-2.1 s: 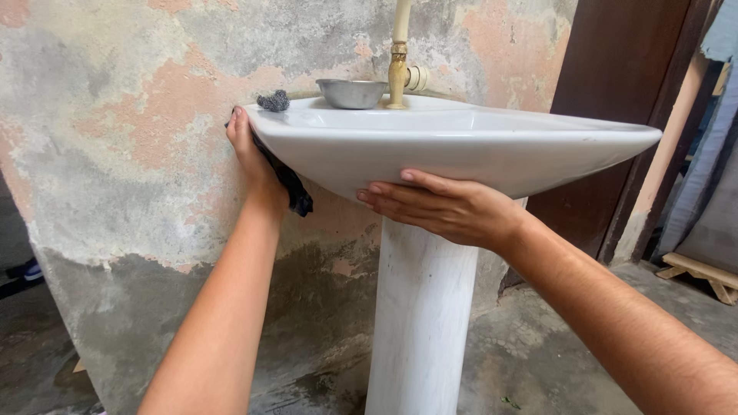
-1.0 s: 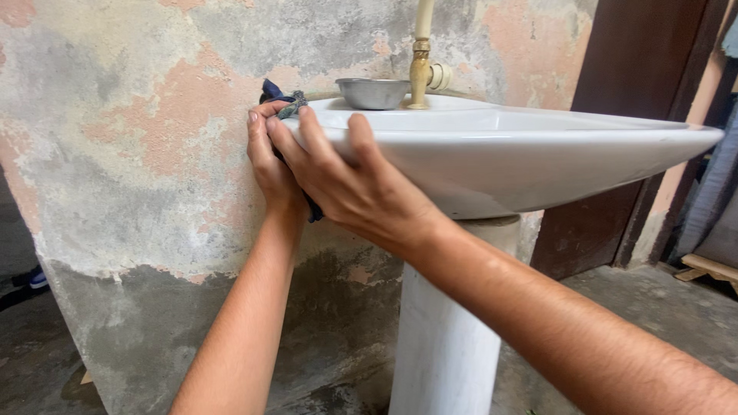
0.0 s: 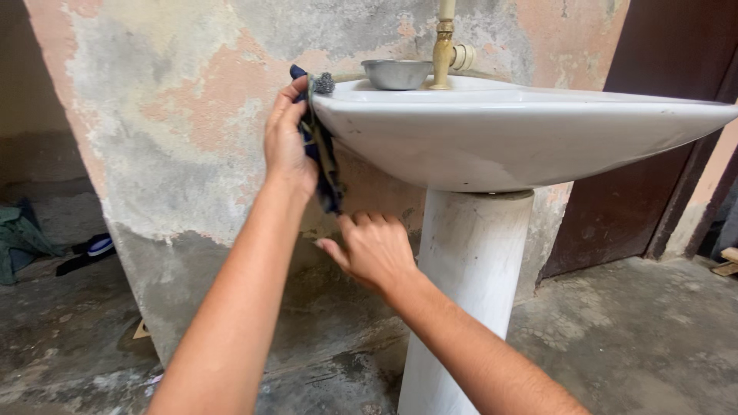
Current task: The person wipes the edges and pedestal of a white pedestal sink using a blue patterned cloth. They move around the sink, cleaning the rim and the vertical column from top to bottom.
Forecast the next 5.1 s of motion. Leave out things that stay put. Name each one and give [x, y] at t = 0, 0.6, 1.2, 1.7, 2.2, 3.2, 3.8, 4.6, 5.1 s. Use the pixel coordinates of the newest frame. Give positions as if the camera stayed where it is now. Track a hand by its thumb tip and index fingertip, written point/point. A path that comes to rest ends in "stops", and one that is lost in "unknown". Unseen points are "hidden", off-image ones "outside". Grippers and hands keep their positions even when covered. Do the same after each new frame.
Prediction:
blue patterned cloth: [318, 144] [335, 140] [352, 160] [454, 193] [373, 199] [296, 140] [267, 93] [279, 107] [287, 121]
left hand: [304, 100]/[309, 79] [296, 113]/[315, 112] [368, 170]/[358, 144] [476, 193]/[419, 183] [381, 203]/[358, 174] [300, 141]/[322, 123] [305, 104]/[301, 113] [271, 106]/[285, 103] [287, 121]/[299, 114]
right hand: [325, 236]/[340, 219] [347, 174]/[369, 164] [391, 168]/[382, 151] [527, 215]/[484, 186] [407, 219]/[370, 190] [356, 196]/[317, 145] [320, 157]/[308, 110] [290, 143]/[284, 109] [294, 151]/[289, 114]

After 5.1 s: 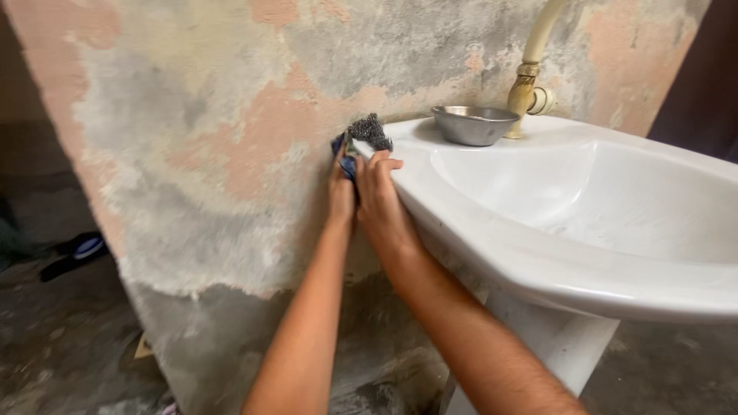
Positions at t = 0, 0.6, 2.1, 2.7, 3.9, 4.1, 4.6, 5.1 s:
blue patterned cloth: [345, 157] [403, 238] [365, 169] [403, 219] [368, 162] [390, 180] [410, 211] [375, 177]
left hand: [348, 159]/[356, 147] [427, 231]/[422, 216] [357, 168]/[386, 167] [409, 220]/[440, 201] [353, 148]/[366, 172] [365, 160]/[404, 163] [390, 193]/[454, 189] [356, 153]/[396, 165]
right hand: [367, 205]/[363, 163] [497, 292]/[432, 244] [391, 201]/[387, 173] [452, 271]/[420, 229] [458, 263]/[463, 226] [464, 249]/[472, 218] [462, 237]/[448, 207] [455, 231]/[448, 213]

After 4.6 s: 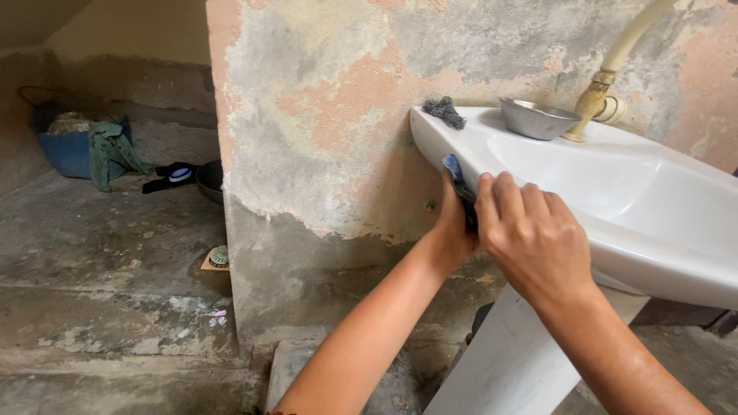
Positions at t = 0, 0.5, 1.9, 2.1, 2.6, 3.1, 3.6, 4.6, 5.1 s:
blue patterned cloth: [460, 187] [435, 157] [444, 161] [437, 145] [428, 127] [450, 151] [479, 170] [434, 167] [476, 203]
left hand: [446, 165]/[505, 177] [424, 130]/[457, 151] [442, 128]/[483, 154] [443, 116]/[464, 139] [437, 100]/[449, 122] [460, 118]/[478, 150] [487, 144]/[508, 175] [448, 149]/[459, 154] [465, 206]/[499, 211]
right hand: [500, 204]/[494, 175] [495, 196]/[493, 180] [500, 192]/[502, 172] [503, 187]/[506, 169] [508, 192]/[508, 177] [517, 186]/[521, 169] [515, 192]/[519, 170] [492, 212]/[491, 204] [465, 285]/[427, 258]

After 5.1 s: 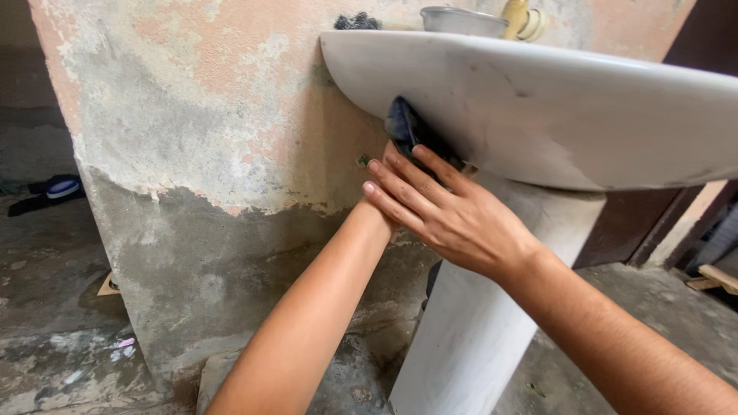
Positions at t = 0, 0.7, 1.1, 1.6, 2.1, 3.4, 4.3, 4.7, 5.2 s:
blue patterned cloth: [411, 133] [419, 134] [386, 120] [427, 164] [598, 183] [494, 198] [456, 241] [441, 285] [505, 197]
left hand: [400, 136]/[437, 139] [438, 147]/[429, 115] [366, 101]/[383, 105] [414, 144]/[444, 146] [562, 169]/[563, 180] [475, 181]/[463, 174] [447, 261]/[447, 235] [435, 302]/[435, 276] [516, 210]/[485, 169]
right hand: [416, 214]/[363, 186] [512, 178]/[450, 148] [418, 160]/[383, 108] [473, 199]/[429, 158] [652, 228]/[600, 182] [544, 230]/[508, 187] [456, 300]/[455, 258] [460, 330]/[442, 299] [535, 229]/[518, 195]

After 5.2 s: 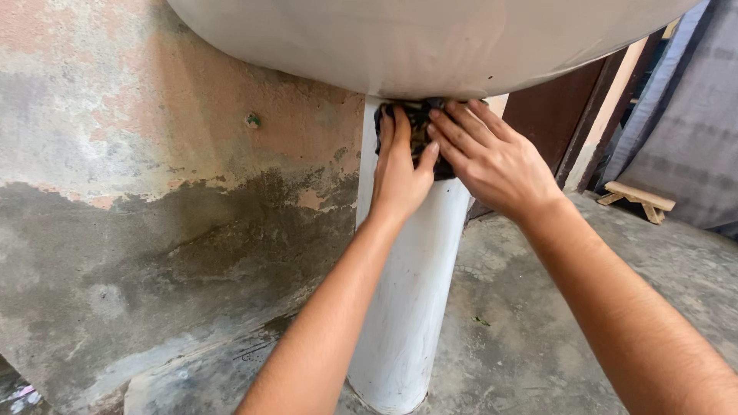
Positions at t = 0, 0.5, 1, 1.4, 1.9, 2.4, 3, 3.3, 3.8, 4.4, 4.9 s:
blue patterned cloth: [420, 129] [413, 142] [382, 255] [375, 269] [400, 152] [385, 126] [360, 260] [363, 273] [378, 153] [372, 125] [364, 277]
left hand: [434, 142]/[397, 104] [410, 168]/[394, 132] [382, 278]/[368, 251] [389, 299]/[365, 266] [414, 179]/[383, 138] [392, 150]/[368, 111] [360, 277]/[351, 257] [362, 290]/[354, 262] [378, 165]/[360, 136] [371, 146]/[362, 126] [366, 300]/[355, 276]
right hand: [454, 156]/[431, 122] [411, 198]/[415, 151] [390, 299]/[378, 266] [399, 307]/[375, 281] [427, 192]/[402, 157] [405, 160]/[393, 127] [371, 294]/[365, 266] [376, 302]/[367, 274] [397, 187]/[388, 160] [394, 164]/[380, 131] [386, 320]/[366, 290]

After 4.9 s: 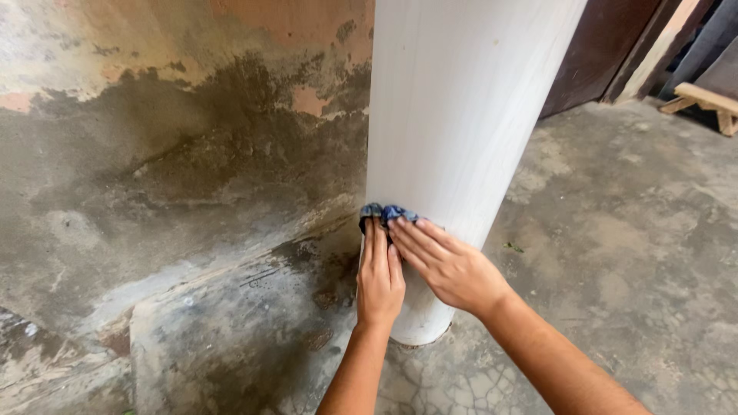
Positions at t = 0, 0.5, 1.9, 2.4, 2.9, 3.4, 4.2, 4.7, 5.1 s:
blue patterned cloth: [387, 217] [381, 240] [500, 58] [448, 254] [481, 213] [570, 19] [552, 51] [445, 256] [447, 255]
left hand: [391, 244]/[376, 214] [391, 270]/[373, 238] [467, 119]/[498, 75] [414, 279]/[446, 270] [440, 242]/[480, 229] [523, 83]/[583, 45] [515, 118]/[573, 77] [397, 277]/[446, 266] [407, 279]/[445, 266]
right hand: [415, 269]/[391, 232] [418, 286]/[390, 256] [523, 127]/[526, 63] [442, 279]/[466, 259] [468, 242]/[502, 212] [545, 87]/[612, 28] [563, 97]/[586, 50] [439, 271]/[479, 247] [433, 271]/[480, 244]

